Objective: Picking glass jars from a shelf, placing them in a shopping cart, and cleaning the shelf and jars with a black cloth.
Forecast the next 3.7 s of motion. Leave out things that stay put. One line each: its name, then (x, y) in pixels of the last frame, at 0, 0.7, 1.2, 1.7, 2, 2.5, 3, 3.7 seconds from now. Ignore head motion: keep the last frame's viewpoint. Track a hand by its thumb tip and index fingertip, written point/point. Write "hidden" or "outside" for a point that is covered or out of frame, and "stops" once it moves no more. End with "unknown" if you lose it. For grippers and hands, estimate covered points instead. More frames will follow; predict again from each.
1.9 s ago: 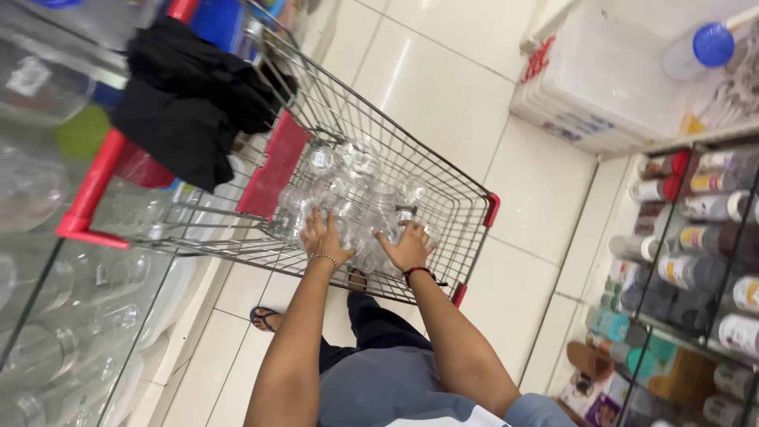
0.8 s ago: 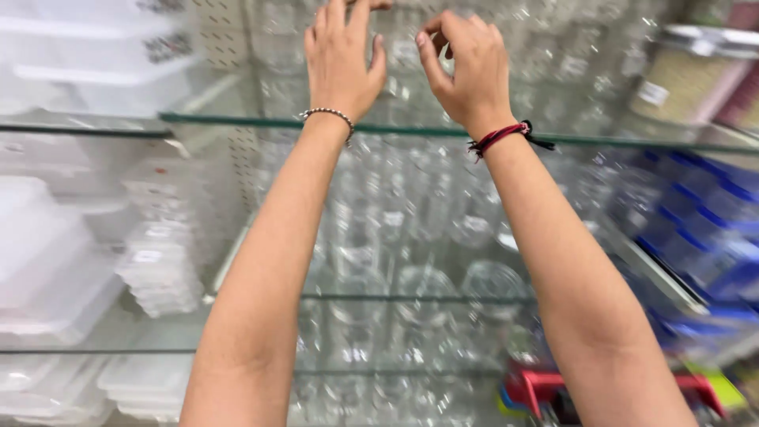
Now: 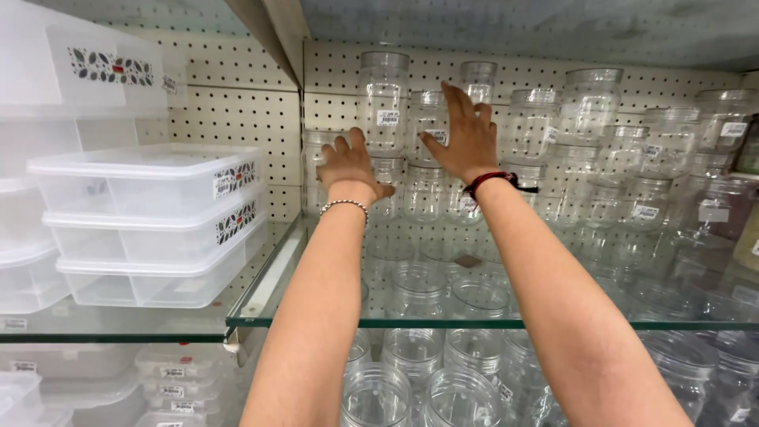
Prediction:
small clear jar: hidden (410, 142) outside outside outside hidden hidden hidden
clear jar with label: (432, 119) (494, 133) outside outside hidden hidden hidden hidden
tall clear jar with label: (384, 101) (384, 101) hidden hidden hidden hidden hidden (400, 99)
left hand: (397, 194)/(353, 139) (443, 150)/(405, 112) outside outside outside outside outside (402, 106)/(370, 63)
right hand: (425, 140)/(446, 86) (471, 161)/(525, 100) outside outside unknown

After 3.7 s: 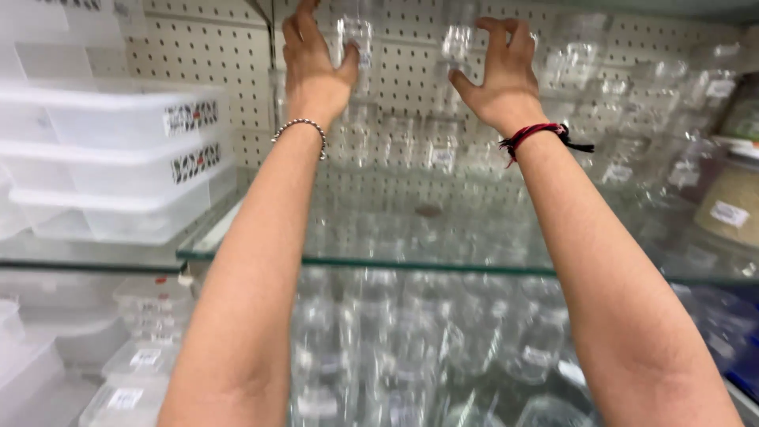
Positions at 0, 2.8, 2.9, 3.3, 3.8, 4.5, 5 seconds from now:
tall clear jar with label: (349, 42) outside outside outside outside hidden hidden
slim clear jar: (460, 38) outside outside outside outside hidden hidden
left hand: (351, 49)/outside outside outside outside outside outside unknown
right hand: (454, 74)/(479, 22) outside unknown

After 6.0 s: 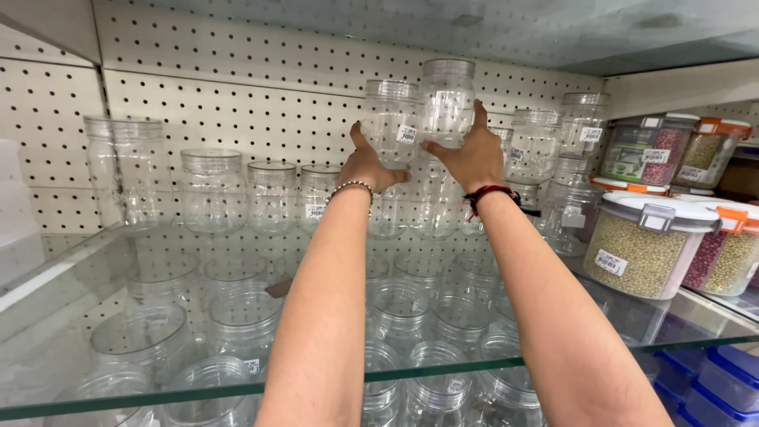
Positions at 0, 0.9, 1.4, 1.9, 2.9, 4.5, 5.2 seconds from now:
clear lidded jar with label: (391, 121) (398, 115) (423, 114) outside outside hidden hidden
large clear lidded jar: (447, 102) (473, 99) (512, 101) outside outside hidden hidden
left hand: (408, 181)/(349, 123) (428, 139)/(372, 135) (459, 145)/(398, 137) outside/(724, 156) outside (260, 132)/(233, 112) (243, 188)/(206, 125)
right hand: (424, 149)/(483, 102) (458, 113)/(473, 115) (472, 123)/(517, 110) outside outside (319, 176)/(317, 118) (271, 189)/(299, 163)

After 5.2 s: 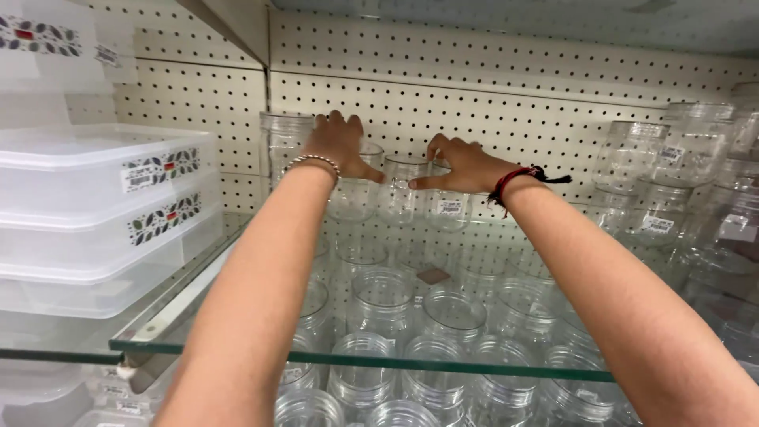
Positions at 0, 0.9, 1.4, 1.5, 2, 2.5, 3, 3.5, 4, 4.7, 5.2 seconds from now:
bunch of three clear jars: (402, 190) (414, 203) (559, 203) (665, 240) outside outside hidden hidden hidden hidden hidden
tall clear jar: (286, 148) (286, 148) (286, 148) (286, 148) hidden hidden hidden hidden hidden (274, 156) (369, 139)
left hand: (380, 185)/(350, 128) (413, 173)/(411, 160) (585, 157)/(553, 130) (738, 199)/(676, 164) unknown
right hand: (412, 188)/(428, 163) (419, 187)/(431, 161) (575, 187)/(589, 150) (695, 223)/(705, 180) outside outside unknown

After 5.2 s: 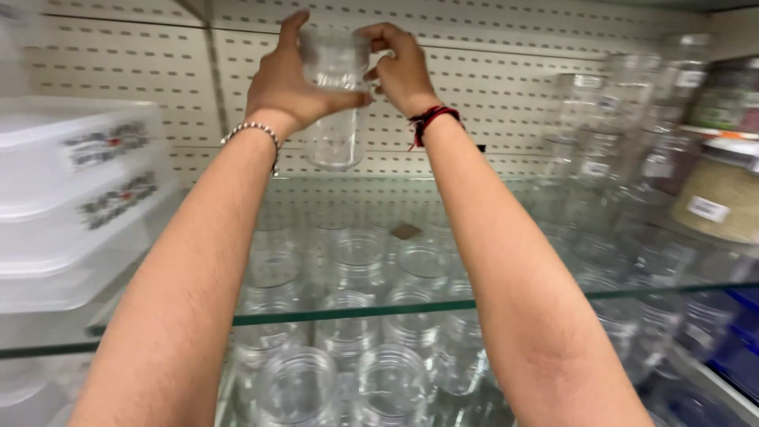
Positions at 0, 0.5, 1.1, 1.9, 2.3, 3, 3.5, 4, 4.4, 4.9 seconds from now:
tall clear jar: (334, 100) (532, 100) (517, 139) outside outside outside hidden hidden hidden hidden
small clear lidded jar: (575, 102) (575, 102) (572, 104) outside outside outside hidden hidden hidden hidden
wide clear jar with label: (656, 164) hidden hidden hidden hidden hidden hidden hidden hidden (644, 149)
left hand: (364, 110)/(301, 13) (570, 104)/(509, 22) (552, 149)/(506, 98) outside outside outside outside (660, 125)/(638, 114) (561, 150)/(563, 113) (574, 185)/(575, 132)
right hand: (387, 69)/(360, 34) (619, 74)/(623, 48) (564, 102)/(602, 71) outside outside outside outside (737, 142)/(747, 146) (622, 154)/(655, 142) (608, 175)/(633, 126)

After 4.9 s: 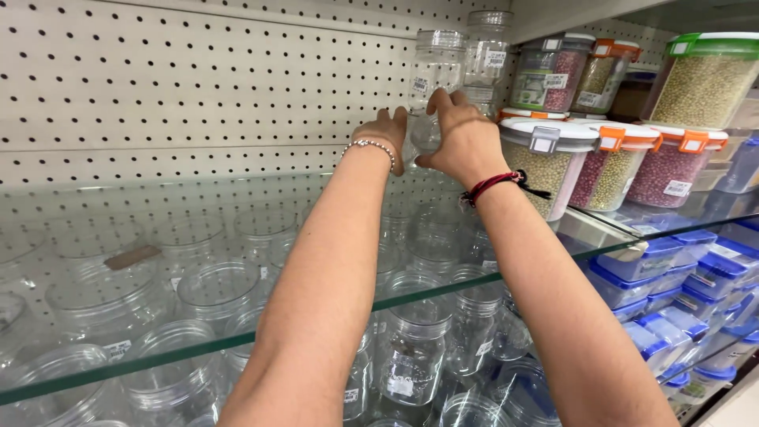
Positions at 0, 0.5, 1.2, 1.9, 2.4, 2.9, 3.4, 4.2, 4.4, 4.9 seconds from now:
small clear jar: (394, 145) (364, 170) (699, 420) outside hidden hidden hidden hidden hidden hidden
wide clear jar with label: (429, 133) (428, 134) outside outside hidden hidden hidden hidden hidden hidden
grain-print container with grey and white lid: (543, 166) (543, 166) (543, 166) (543, 166) (543, 166) (543, 166) (543, 166) (563, 172) (575, 163) (600, 180)
left hand: (398, 177)/(397, 118) (363, 169)/(344, 147) outside/(745, 424) outside outside outside (429, 98)/(415, 69) (494, 68)/(493, 40) (541, 101)/(532, 97) (633, 201)/(581, 108)
right hand: (420, 165)/(434, 108) (414, 170)/(429, 98) outside outside outside (739, 407)/(731, 396) (484, 142)/(504, 94) (473, 138)/(471, 127) (495, 153)/(492, 149) (697, 172)/(685, 137)

